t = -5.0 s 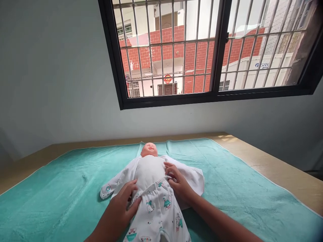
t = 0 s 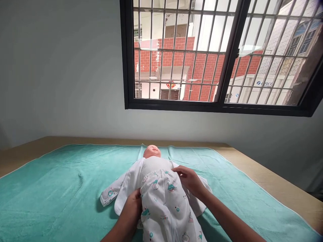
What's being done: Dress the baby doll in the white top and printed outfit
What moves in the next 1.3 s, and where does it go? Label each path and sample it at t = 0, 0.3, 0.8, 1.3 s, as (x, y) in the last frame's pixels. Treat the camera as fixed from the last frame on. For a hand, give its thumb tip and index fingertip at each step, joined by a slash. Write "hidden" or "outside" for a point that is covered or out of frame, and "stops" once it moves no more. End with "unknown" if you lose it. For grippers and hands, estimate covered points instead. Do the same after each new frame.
left hand: (155, 191)/(153, 191) (154, 195)/(152, 189) (143, 188)/(143, 187) (140, 185)/(144, 181)
right hand: (177, 175)/(172, 173) (175, 172)/(174, 171) (168, 175)/(172, 174) (168, 172)/(172, 175)

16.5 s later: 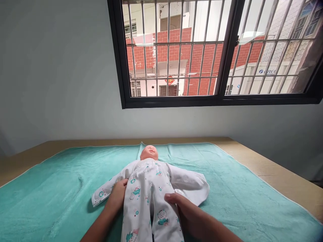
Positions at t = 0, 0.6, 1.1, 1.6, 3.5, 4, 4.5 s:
white printed baby pants: (150, 192) (151, 193) (149, 206) (146, 225) hidden (149, 217) (145, 214)
left hand: (131, 182)/(133, 187) (138, 170)/(136, 176) (129, 172)/(131, 171) outside unknown
right hand: (167, 195)/(159, 198) (160, 166)/(161, 167) (164, 180)/(163, 178) outside unknown

